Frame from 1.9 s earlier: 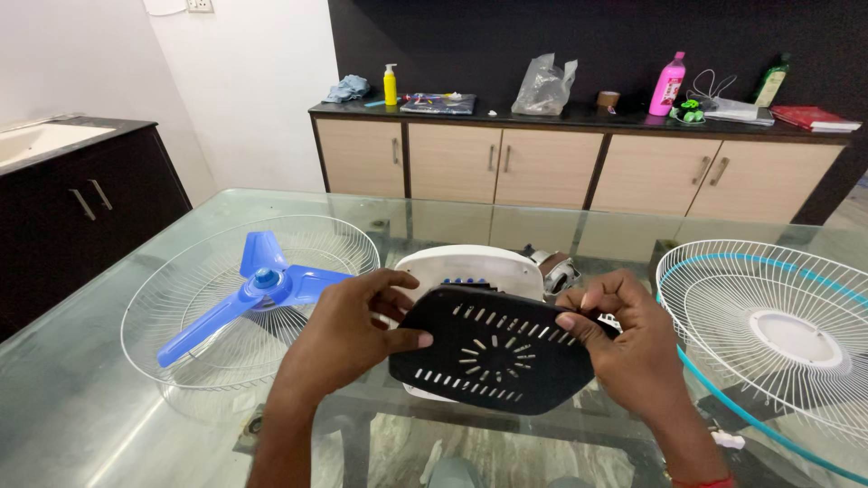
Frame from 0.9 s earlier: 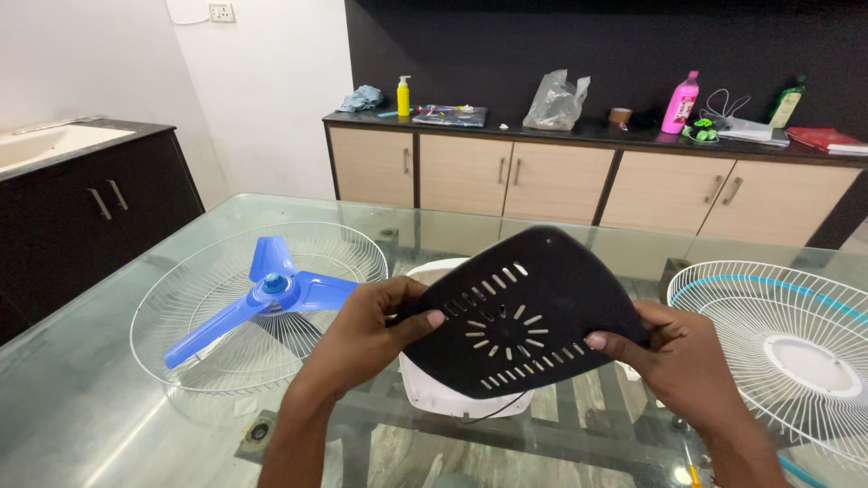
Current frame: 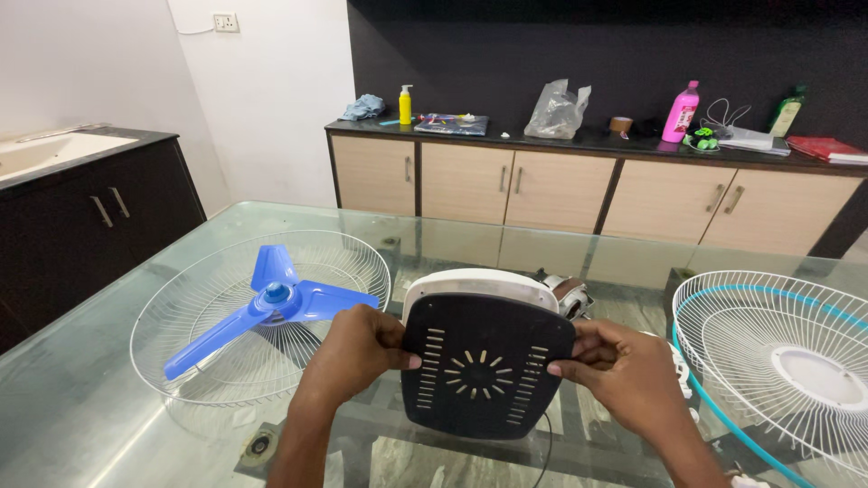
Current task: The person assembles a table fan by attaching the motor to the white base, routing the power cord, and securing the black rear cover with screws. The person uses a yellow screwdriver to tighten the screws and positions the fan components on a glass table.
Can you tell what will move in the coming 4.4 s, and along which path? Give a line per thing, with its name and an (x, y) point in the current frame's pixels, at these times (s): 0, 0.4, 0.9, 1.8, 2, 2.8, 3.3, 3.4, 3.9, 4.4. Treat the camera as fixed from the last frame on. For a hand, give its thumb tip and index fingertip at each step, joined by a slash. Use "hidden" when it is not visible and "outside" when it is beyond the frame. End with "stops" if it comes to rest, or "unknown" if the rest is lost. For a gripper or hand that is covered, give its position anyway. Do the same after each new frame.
black vented base cover: (481, 366) (461, 345) (410, 315) (405, 406) (408, 411) (402, 415) (412, 403) (412, 404) (421, 396) (436, 385)
white fan base: (479, 325) (479, 325) (479, 325) (479, 325) (479, 325) (479, 325) (479, 325) (479, 325) (471, 343) (475, 340)
thin black wire: (548, 450) (548, 450) (539, 445) (494, 361) (481, 375) (489, 367) (488, 360) (491, 358) (488, 361) (500, 351)
left hand: (415, 366)/(402, 353) (390, 343)/(388, 327) (343, 324)/(342, 319) (341, 362)/(347, 352) (344, 364)/(355, 351) (337, 359)/(349, 346) (346, 364)/(347, 357) (342, 360)/(346, 358) (345, 360)/(358, 348) (360, 360)/(369, 345)
right hand: (551, 365)/(563, 333) (589, 340)/(588, 326) (555, 452)/(535, 419) (510, 377)/(511, 360) (504, 388)/(500, 382) (515, 392)/(506, 376) (517, 381)/(516, 376) (522, 373)/(525, 373) (514, 370)/(570, 334) (567, 397)/(574, 384)

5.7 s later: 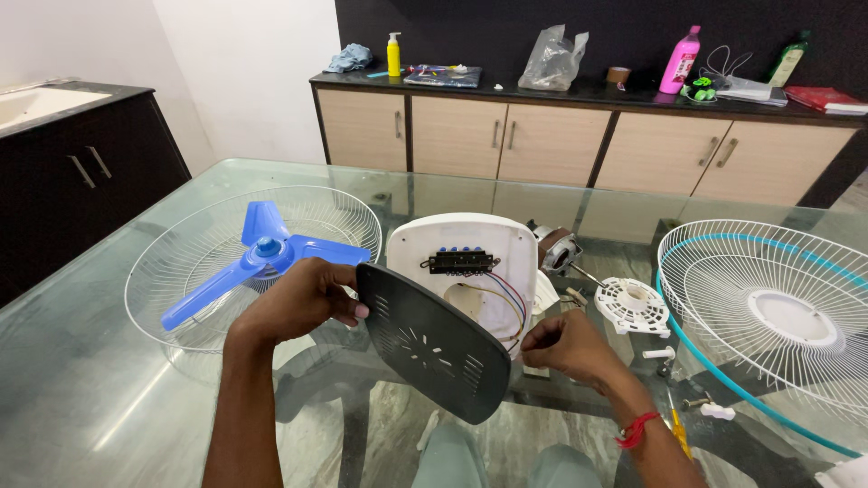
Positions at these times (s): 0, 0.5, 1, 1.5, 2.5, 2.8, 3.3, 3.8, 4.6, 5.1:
black vented base cover: (431, 344) (438, 343) (430, 343) (414, 341) (419, 337) (437, 331) (451, 296) (458, 305) (468, 298) (468, 297)
left hand: (362, 312)/(379, 295) (368, 311)/(382, 294) (361, 312)/(377, 291) (348, 309)/(362, 291) (353, 306)/(363, 288) (369, 307)/(372, 291) (385, 302)/(379, 286) (392, 309)/(388, 294) (403, 299)/(394, 282) (405, 293)/(388, 275)
right hand: (526, 359)/(527, 352) (517, 349)/(527, 313) (522, 367)/(536, 270) (507, 325)/(554, 262) (499, 327)/(557, 243) (496, 305)/(554, 247) (532, 287)/(542, 263) (532, 295)/(540, 280) (540, 281)/(546, 259) (539, 278)/(548, 265)

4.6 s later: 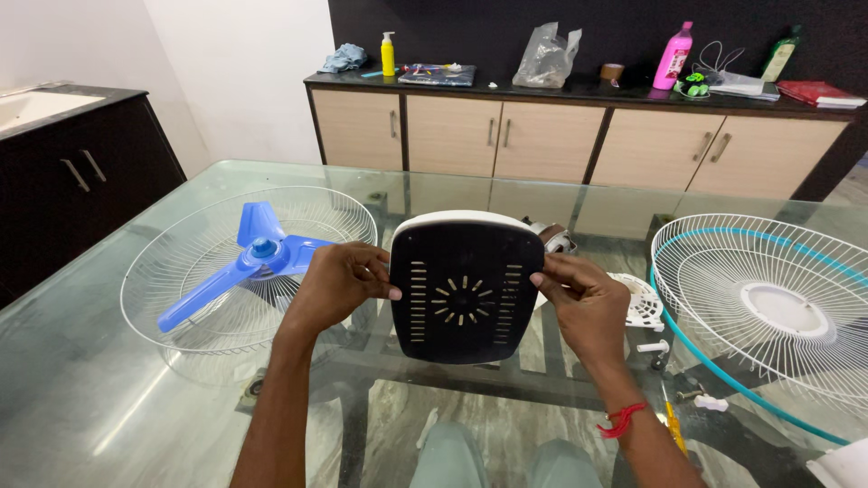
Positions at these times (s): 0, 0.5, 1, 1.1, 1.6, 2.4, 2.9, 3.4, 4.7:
black vented base cover: (464, 294) (463, 293) (472, 293) (470, 292) (465, 260) (479, 226) (479, 226) (460, 254) (483, 342)
white fan base: (465, 278) (465, 278) (472, 283) (470, 285) (465, 260) (479, 227) (478, 227) (460, 254) (483, 311)
left hand: (399, 296)/(390, 279) (401, 290)/(383, 272) (418, 281)/(410, 251) (428, 298)/(408, 238) (419, 258)/(398, 226) (451, 301)/(418, 216) (450, 305)/(422, 218) (404, 236)/(408, 224) (486, 256)/(477, 242)
right hand: (535, 276)/(540, 254) (535, 273)/(544, 261) (539, 266)/(532, 272) (540, 261)/(532, 271) (532, 334)/(531, 260) (507, 300)/(536, 247) (504, 298)/(545, 243) (525, 299)/(524, 266) (518, 271)/(557, 223)

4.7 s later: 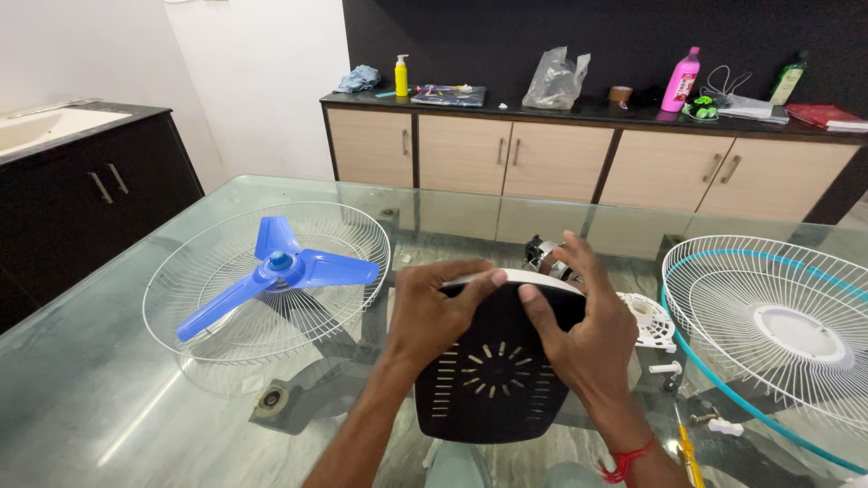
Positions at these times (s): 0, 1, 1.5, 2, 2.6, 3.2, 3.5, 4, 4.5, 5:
black vented base cover: (494, 363) (471, 334) (468, 331) (468, 332) (469, 332) (465, 332) (463, 331) (469, 331) stops
white fan base: (495, 332) (472, 311) (470, 308) (470, 309) (470, 309) (466, 309) (463, 308) (469, 309) (477, 310) (470, 308)
small screw with black rubber foot: hidden (664, 390) (664, 390) (664, 386) (650, 335) (634, 309) (631, 306) (615, 307) (558, 272) (538, 268)
left hand: (498, 278)/(489, 263) (448, 256)/(439, 247) (445, 257)/(437, 250) (445, 259)/(437, 251) (446, 258)/(438, 251) (445, 260)/(438, 243) (438, 263)/(450, 241) (439, 275)/(474, 248) (498, 277)/(480, 254) (497, 275)/(501, 242)
right hand: (530, 293)/(569, 247) (645, 409)/(609, 317) (653, 364)/(702, 261) (669, 387)/(661, 372) (650, 363)/(656, 346) (643, 317)/(646, 305) (639, 321)/(630, 307) (619, 320)/(607, 292) (566, 276)/(552, 261) (540, 276)/(536, 260)

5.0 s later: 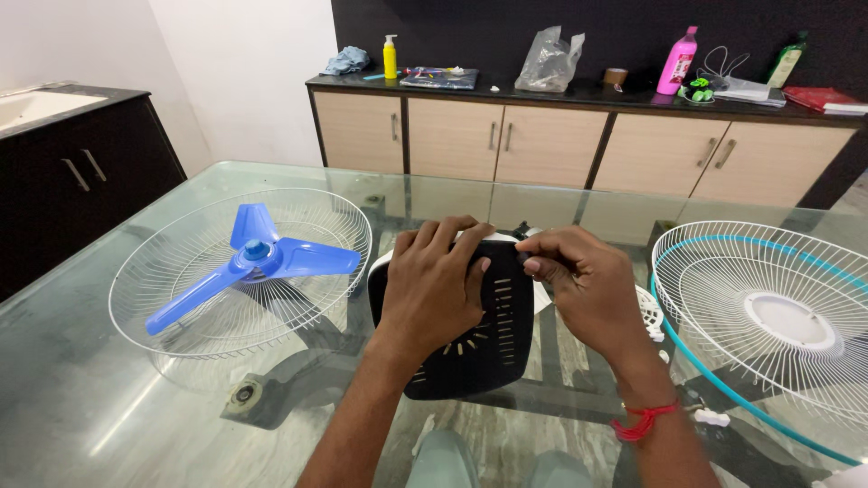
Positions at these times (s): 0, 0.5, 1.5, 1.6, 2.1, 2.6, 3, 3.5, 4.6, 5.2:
yellow screwdriver: (666, 448) (666, 448) (666, 448) (666, 448) (666, 448) (666, 448) (666, 448) (666, 448) (677, 398) (583, 323)
left hand: (482, 264)/(486, 229) (504, 265)/(484, 230) (505, 266)/(488, 231) (507, 265)/(487, 231) (508, 261)/(485, 230) (506, 257)/(501, 232) (502, 260)/(494, 234) stops
right hand: (526, 264)/(522, 247) (523, 265)/(520, 248) (520, 258)/(518, 245) (517, 258)/(519, 244) (522, 261)/(522, 247) (522, 259)/(522, 250) (596, 239)/(594, 232) (598, 334)/(622, 336) (632, 377)/(630, 375) (599, 348)/(574, 276)

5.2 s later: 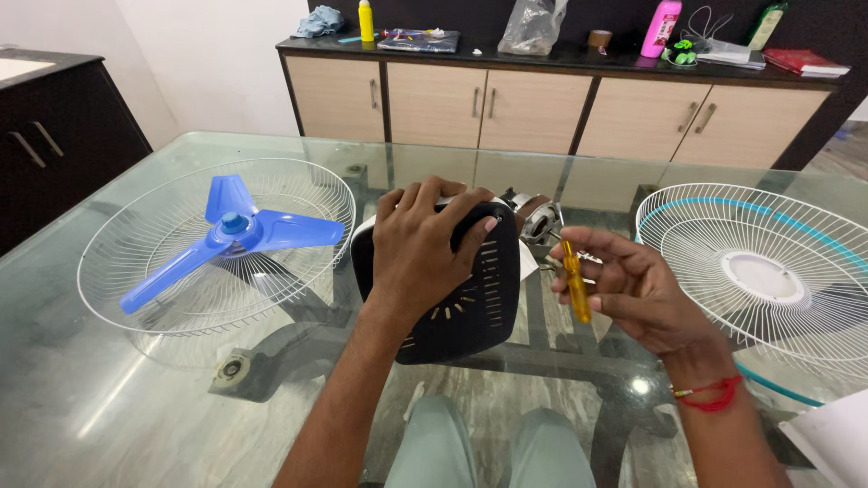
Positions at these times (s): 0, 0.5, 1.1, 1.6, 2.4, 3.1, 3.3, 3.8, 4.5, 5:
yellow screwdriver: (574, 275) (581, 229) (611, 248) (581, 253) (545, 272) (542, 262) (535, 262) (531, 259) (527, 244) (525, 252)
right hand: (588, 302)/(563, 232) (584, 246)/(594, 214) (601, 236)/(584, 236) (549, 241)/(568, 228) (518, 261)/(531, 249) (515, 249)/(520, 239) (509, 248)/(516, 236) (516, 254)/(546, 251) (543, 265)/(550, 260) (522, 278)/(540, 271)

